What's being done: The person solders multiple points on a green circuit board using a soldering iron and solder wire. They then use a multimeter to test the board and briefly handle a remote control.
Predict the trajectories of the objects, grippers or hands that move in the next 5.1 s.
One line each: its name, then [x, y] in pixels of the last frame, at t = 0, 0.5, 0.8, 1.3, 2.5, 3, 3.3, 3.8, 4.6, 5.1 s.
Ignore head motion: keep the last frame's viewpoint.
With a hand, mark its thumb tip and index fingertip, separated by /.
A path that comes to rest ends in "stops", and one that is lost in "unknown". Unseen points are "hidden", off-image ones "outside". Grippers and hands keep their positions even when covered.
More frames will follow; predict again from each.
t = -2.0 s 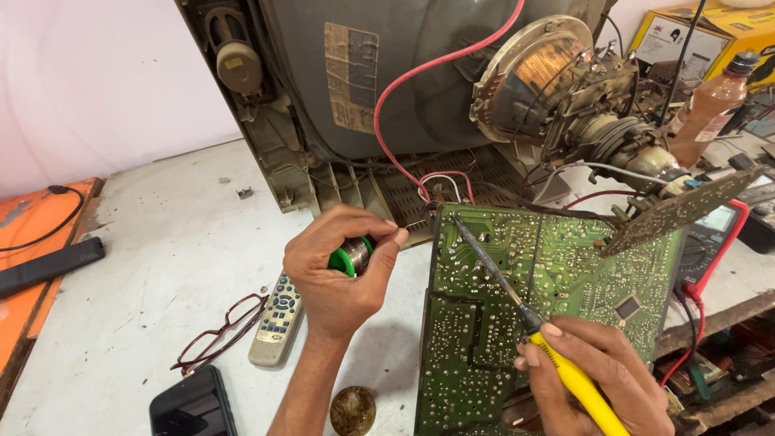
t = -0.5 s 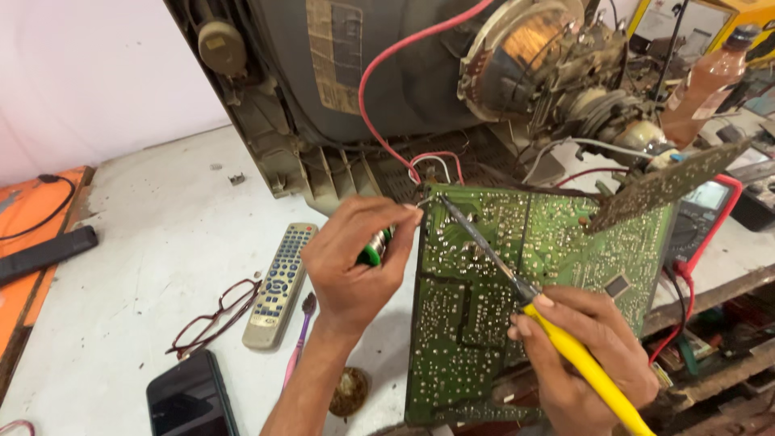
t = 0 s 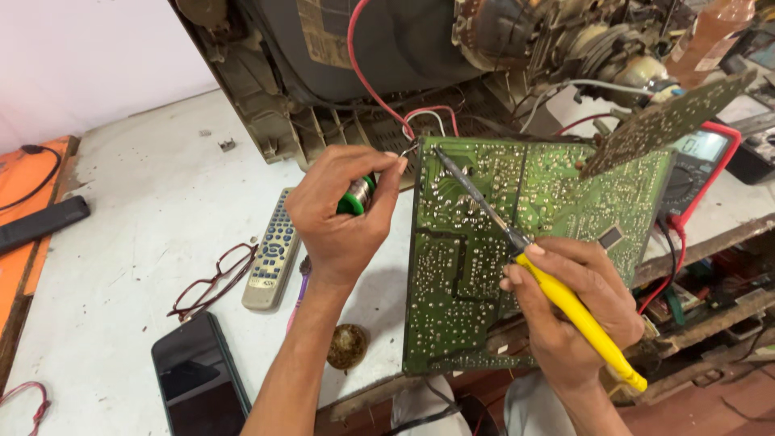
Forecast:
yellow soldering iron: [535, 269] [531, 262] [532, 263] [536, 267] [668, 338] [673, 337] [663, 331] [673, 331] [662, 329] [660, 328]
green spool of solder wire: [357, 195] [356, 199] [355, 198] [356, 198] [426, 261] stops
left hand: [398, 162]/[386, 159] [398, 165]/[389, 164] [397, 165]/[388, 165] [399, 165]/[387, 164] [464, 245]/[471, 245] stops
right hand: [520, 266]/[533, 249] [516, 261]/[529, 251] [517, 263]/[530, 253] [515, 267]/[531, 250] [682, 308]/[651, 323] [695, 310]/[660, 320] [681, 309]/[653, 314] [693, 309]/[662, 320] [679, 306]/[650, 314] [681, 309]/[650, 320]

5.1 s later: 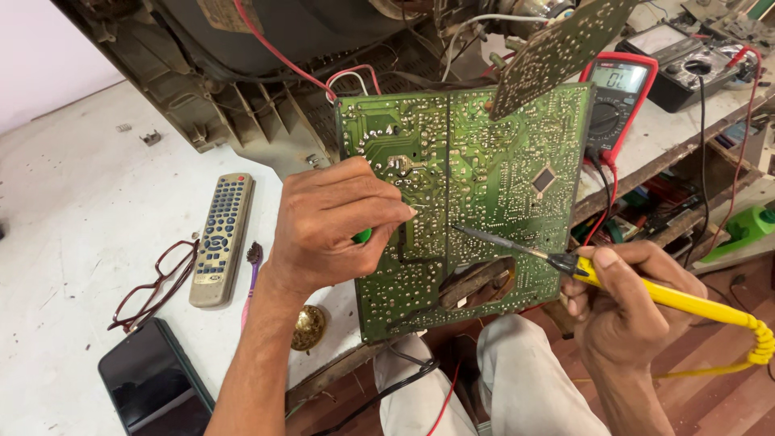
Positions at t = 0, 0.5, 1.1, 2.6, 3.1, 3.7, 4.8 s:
yellow soldering iron: [596, 272] [615, 272] [626, 272] outside outside outside outside
green spool of solder wire: [362, 235] [355, 236] [222, 175] hidden hidden hidden hidden
large green circuit board: [464, 208] [464, 208] [464, 208] [439, 198] [440, 207] [436, 219] [454, 213]
left hand: [394, 214]/[400, 214] [391, 212]/[399, 212] [282, 147]/[261, 157] [392, 210]/[402, 164] [379, 227]/[394, 184] [364, 230]/[380, 188] [343, 196]/[355, 172]
right hand: [614, 252]/[588, 266] [632, 253]/[604, 267] [643, 245]/[612, 258] outside outside outside [575, 209]/[632, 166]

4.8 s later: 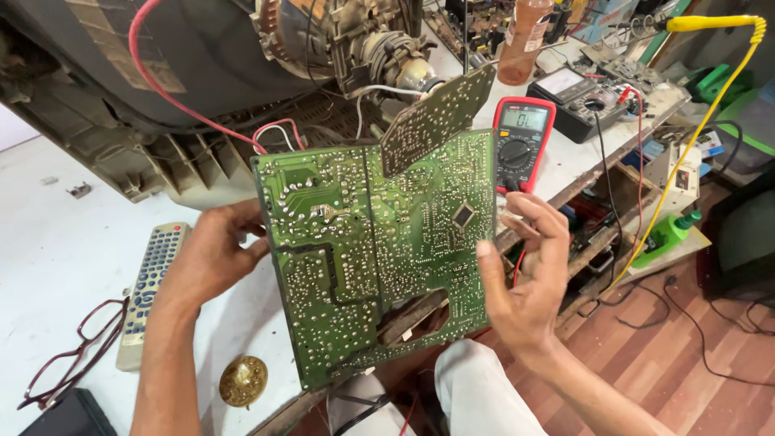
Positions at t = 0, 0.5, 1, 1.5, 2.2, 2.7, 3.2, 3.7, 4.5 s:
left hand: [271, 243]/[282, 218] [268, 233]/[268, 213] [279, 272]/[283, 250] [279, 259]/[284, 235] [284, 263]/[283, 252] [288, 267]/[286, 251] [292, 269]/[293, 248] [293, 271]/[294, 249] [269, 238]/[269, 218]
right hand: [484, 244]/[524, 203] [479, 256]/[513, 218] [505, 251]/[533, 224] [505, 249]/[518, 225] [495, 249]/[506, 225] [495, 250]/[507, 227] [497, 250]/[509, 227] [499, 251]/[510, 228] [495, 248]/[497, 233]

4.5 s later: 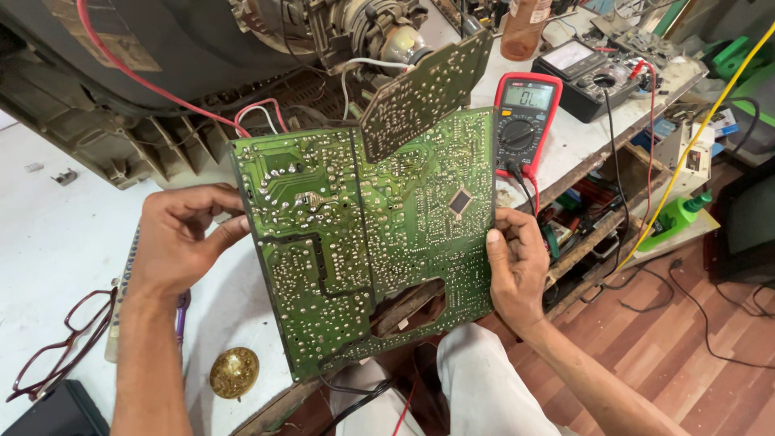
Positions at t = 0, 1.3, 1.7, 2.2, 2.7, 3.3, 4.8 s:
large green circuit board: [371, 239] [367, 237] [367, 237] [367, 237] [368, 240] [382, 257] [378, 237]
left hand: [253, 226]/[252, 206] [246, 228]/[236, 212] [245, 229]/[237, 221] [246, 229]/[235, 219] [245, 230]/[234, 219] [257, 244]/[253, 235] [271, 272]/[284, 241]
right hand: [493, 232]/[495, 216] [492, 232]/[495, 214] [493, 231]/[494, 214] [492, 232]/[494, 213] [495, 234]/[497, 216] [502, 227]/[505, 209] [721, 57]/[694, 68]

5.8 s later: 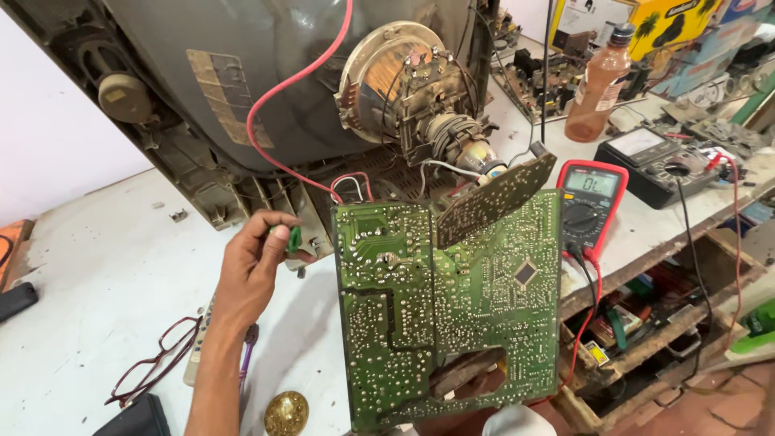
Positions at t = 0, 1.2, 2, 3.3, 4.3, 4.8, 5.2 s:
yellow soldering iron: hidden [575, 342] [558, 334] [553, 327] [547, 336] [540, 338] [526, 337]
green spool of solder wire: [292, 239] [321, 239] [342, 233] [339, 232] [317, 225] [293, 219] [284, 220]
left hand: [284, 228]/[299, 225] [372, 249]/[349, 233] [374, 230]/[351, 222] [372, 230]/[347, 221] [348, 222]/[335, 213] [326, 220]/[308, 212] [316, 218]/[300, 210]
right hand: outside [634, 372]/[619, 348] [608, 357]/[602, 335] [607, 354]/[594, 336] [596, 364]/[583, 331] [594, 372]/[582, 343] [575, 372]/[566, 343]

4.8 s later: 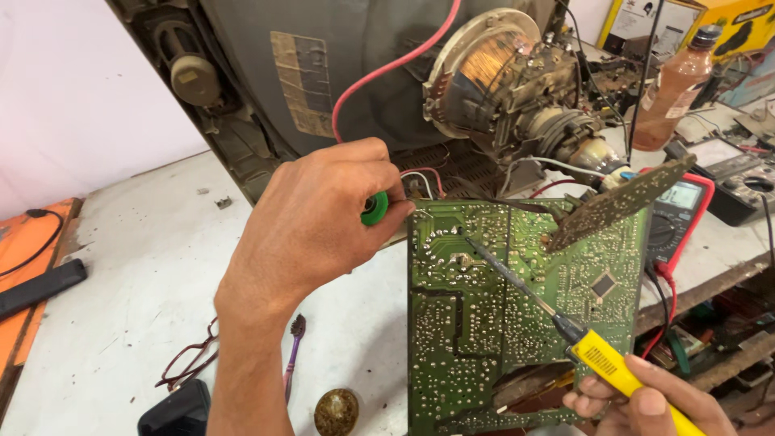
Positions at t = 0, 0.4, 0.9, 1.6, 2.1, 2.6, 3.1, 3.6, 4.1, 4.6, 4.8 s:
yellow soldering iron: [593, 350] [576, 347] [569, 345] [565, 337] [569, 316] [567, 313] [569, 316] [576, 320] [571, 315] stops
green spool of solder wire: [374, 208] [366, 208] [378, 212] [383, 213] [386, 214] [386, 217] [387, 216] [387, 216] [392, 216] stops
left hand: [406, 211]/[388, 202] [397, 209]/[381, 199] [401, 218]/[385, 216] [403, 222]/[392, 217] [400, 217]/[392, 216] [401, 226]/[390, 225] [400, 222]/[392, 222] [401, 222]/[393, 221] [408, 224]/[401, 217] stops
right hand: [656, 390]/[639, 358] [633, 388]/[619, 357] [622, 377]/[612, 349] [622, 368]/[607, 339] [632, 336]/[599, 318] [628, 325]/[592, 312] [632, 333]/[597, 318] [640, 338]/[605, 320] [635, 332]/[601, 320] [633, 322]/[595, 315] [632, 322]/[593, 313]

